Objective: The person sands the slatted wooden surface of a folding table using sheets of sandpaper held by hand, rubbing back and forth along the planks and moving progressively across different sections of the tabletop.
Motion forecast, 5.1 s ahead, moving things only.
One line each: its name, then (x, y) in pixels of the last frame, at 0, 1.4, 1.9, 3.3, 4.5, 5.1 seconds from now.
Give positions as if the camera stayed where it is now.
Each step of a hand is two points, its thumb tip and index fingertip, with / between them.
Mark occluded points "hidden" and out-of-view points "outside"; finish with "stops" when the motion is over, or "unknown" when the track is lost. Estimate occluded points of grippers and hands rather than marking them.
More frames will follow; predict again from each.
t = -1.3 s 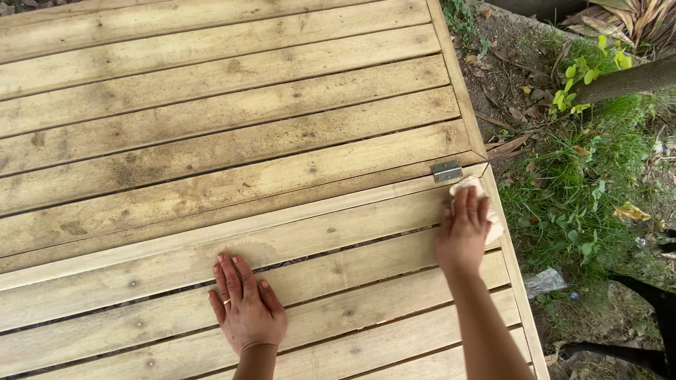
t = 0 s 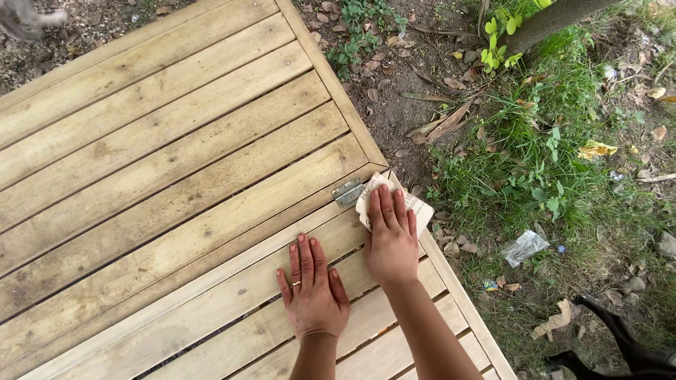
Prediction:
folded beige sandpaper sheet with printed backing: (392, 207) (416, 238) (380, 261) (415, 252) (412, 231) (438, 267)
left hand: (331, 272)/(312, 239) (327, 272)/(311, 237) (326, 270)/(309, 234) (327, 264)/(311, 230) (324, 260)/(308, 226) (307, 269)/(292, 236)
right hand: (371, 236)/(375, 201) (386, 263)/(373, 237) (383, 265)/(370, 235) (404, 255)/(375, 240) (411, 240)/(376, 234) (410, 280)/(420, 238)

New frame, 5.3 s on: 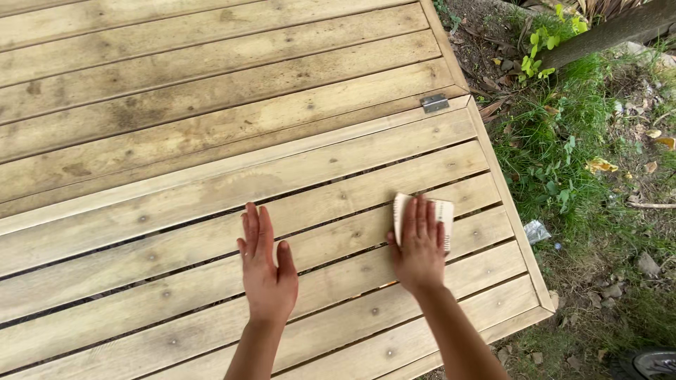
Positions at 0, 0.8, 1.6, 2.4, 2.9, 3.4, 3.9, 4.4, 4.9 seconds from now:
folded beige sandpaper sheet with printed backing: (424, 223) (193, 302) outside (410, 318) outside (343, 343) (530, 295) (512, 268) (520, 269)
left hand: (281, 245)/(263, 208) outside outside outside outside (229, 376)/(200, 345) (366, 311)/(350, 279) (341, 327)/(328, 289) (343, 326)/(330, 288)
right hand: (388, 228)/(413, 195) (175, 340)/(145, 308) outside (370, 327)/(390, 289) outside (326, 378)/(319, 336) (483, 295)/(505, 266) (474, 274)/(495, 243) (493, 276)/(504, 246)

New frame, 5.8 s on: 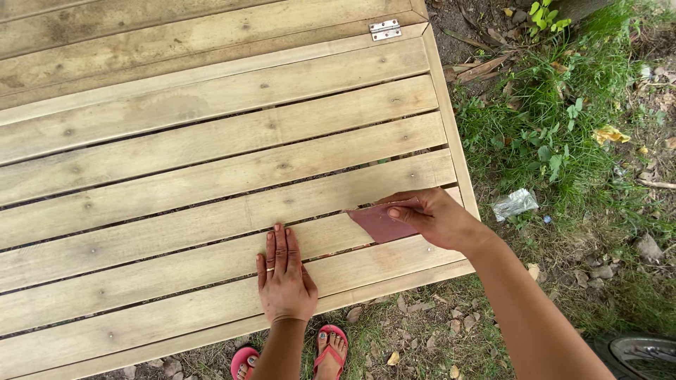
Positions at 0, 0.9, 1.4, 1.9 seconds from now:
folded beige sandpaper sheet with printed backing: (384, 221) (383, 205) (86, 240) outside
left hand: (298, 266)/(286, 228) (274, 255)/(253, 223) (23, 315)/outside outside
right hand: (388, 214)/(379, 205) (346, 219)/(361, 178) (42, 268)/(59, 214) outside

